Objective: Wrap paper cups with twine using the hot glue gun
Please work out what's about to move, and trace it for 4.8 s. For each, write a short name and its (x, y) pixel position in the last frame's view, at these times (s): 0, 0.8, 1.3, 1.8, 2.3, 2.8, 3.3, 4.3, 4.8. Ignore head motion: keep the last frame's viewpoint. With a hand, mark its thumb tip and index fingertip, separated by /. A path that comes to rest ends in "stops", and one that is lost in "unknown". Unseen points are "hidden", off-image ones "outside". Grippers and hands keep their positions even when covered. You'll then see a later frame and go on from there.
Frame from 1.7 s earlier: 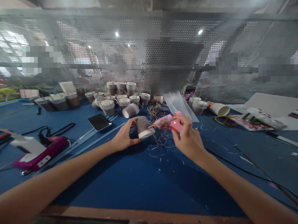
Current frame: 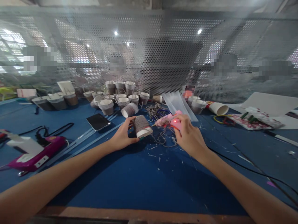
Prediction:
pink hot glue gun: (171, 121) (187, 129) (197, 135) (197, 135) (197, 135) (197, 135) (197, 135) (197, 135) (190, 130)
right hand: (177, 128)/(174, 119) (185, 127)/(192, 119) (166, 150)/(159, 146) (168, 141)/(168, 143) (172, 132)/(173, 129) (165, 137)/(164, 137) (170, 130)/(169, 131) (167, 130)/(168, 138) (181, 128)/(198, 123)

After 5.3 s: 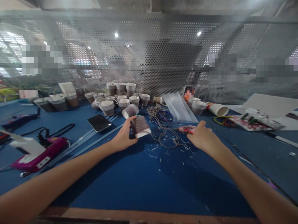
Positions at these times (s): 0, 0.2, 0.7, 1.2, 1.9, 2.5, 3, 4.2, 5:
pink hot glue gun: (192, 130) (193, 119) (175, 126) (173, 127) (174, 125) (177, 125) (190, 131) (200, 137) (200, 137)
right hand: (187, 133)/(199, 126) (187, 125)/(196, 115) (172, 134)/(182, 116) (173, 135)/(179, 118) (176, 132)/(178, 117) (177, 132)/(182, 117) (186, 128)/(195, 120) (173, 138)/(172, 137) (171, 136)/(169, 138)

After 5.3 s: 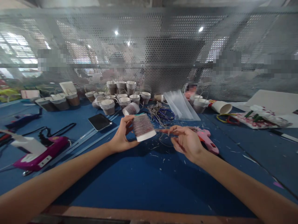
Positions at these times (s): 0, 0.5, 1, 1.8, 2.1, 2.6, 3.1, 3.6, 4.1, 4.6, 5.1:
pink hot glue gun: (203, 136) (203, 136) (203, 136) (203, 136) (203, 136) (194, 131) (185, 125) (175, 122) stops
left hand: (140, 141)/(136, 119) (142, 143)/(138, 115) (141, 143)/(141, 119) (140, 136)/(138, 115) (140, 134)/(137, 114) (140, 137)/(139, 115) stops
right hand: (175, 130)/(174, 132) (168, 139)/(162, 138) (163, 146)/(158, 143) (169, 135)/(168, 133) (169, 133)/(171, 132) (187, 134)/(204, 125) (181, 129)/(191, 117) (174, 130)/(181, 116) (172, 131)/(177, 117) (175, 130)/(177, 118) (177, 129)/(177, 118)

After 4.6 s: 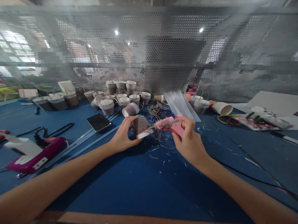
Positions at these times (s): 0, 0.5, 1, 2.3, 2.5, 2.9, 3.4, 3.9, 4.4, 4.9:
pink hot glue gun: (172, 124) (174, 124) (175, 126) (180, 122) (177, 122) (171, 125) (172, 124) (174, 124) (189, 129) (197, 134)
right hand: (176, 131)/(178, 120) (178, 131)/(178, 119) (176, 132)/(180, 121) (178, 128)/(188, 117) (177, 129)/(186, 118) (172, 133)/(177, 121) (175, 132)/(178, 121) (179, 131)/(180, 119) (187, 129)/(194, 122) (159, 147)/(161, 139)

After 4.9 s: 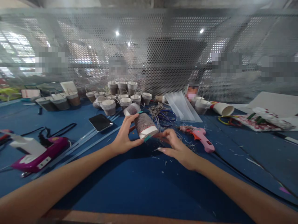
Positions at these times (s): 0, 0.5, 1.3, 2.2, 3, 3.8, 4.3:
left hand: (144, 139)/(140, 115) (143, 142)/(140, 117) (141, 136)/(141, 115) (143, 141)/(145, 118) (142, 141)/(142, 119) stops
right hand: (161, 147)/(163, 139) (170, 140)/(170, 124) (181, 129)/(182, 139) (177, 153)/(166, 150) (174, 147)/(170, 140) (177, 149)/(175, 142) (172, 147)/(170, 143)

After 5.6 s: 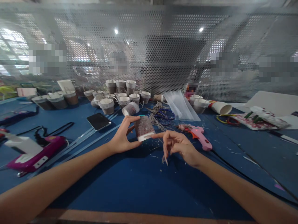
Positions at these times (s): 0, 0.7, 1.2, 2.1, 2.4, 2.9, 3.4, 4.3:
twine-wrapped paper cup: (144, 128) (142, 127) (144, 129) (134, 116) (143, 126) (136, 115) (129, 111) (117, 110)
left hand: (141, 141)/(140, 119) (140, 138)/(143, 117) (140, 139)/(142, 117) (137, 129)/(126, 106) (141, 138)/(139, 113) (135, 126)/(126, 107) (123, 114)/(139, 116) (102, 105)/(113, 123)
right hand: (174, 153)/(169, 146) (175, 141)/(174, 139) (171, 147)/(169, 144) (182, 129)/(184, 126) (169, 140)/(166, 128) (161, 138)/(165, 135) (158, 133)/(163, 147) (161, 99)/(162, 109)

